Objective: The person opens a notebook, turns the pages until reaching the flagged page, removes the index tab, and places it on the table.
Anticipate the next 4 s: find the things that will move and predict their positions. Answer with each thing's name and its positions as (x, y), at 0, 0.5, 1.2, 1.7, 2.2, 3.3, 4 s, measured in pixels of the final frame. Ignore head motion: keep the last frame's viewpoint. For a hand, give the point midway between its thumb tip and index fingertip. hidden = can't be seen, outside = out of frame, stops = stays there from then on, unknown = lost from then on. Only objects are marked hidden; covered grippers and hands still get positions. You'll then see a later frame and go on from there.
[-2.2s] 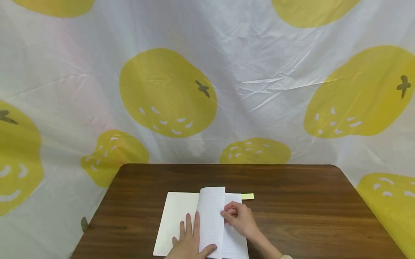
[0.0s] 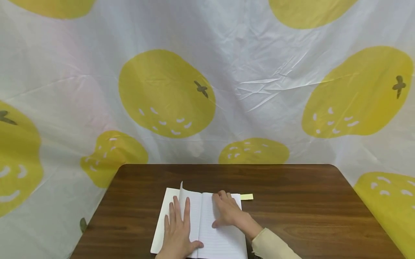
left hand: (199, 216) (203, 219) (207, 223) (208, 223) unknown
right hand: (215, 207) (215, 204) (218, 206) (226, 205) (233, 207) (220, 210) (216, 219)

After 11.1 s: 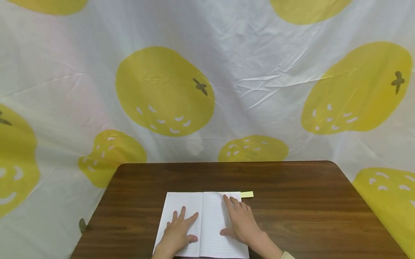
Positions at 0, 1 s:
right hand: (224, 208) (237, 208)

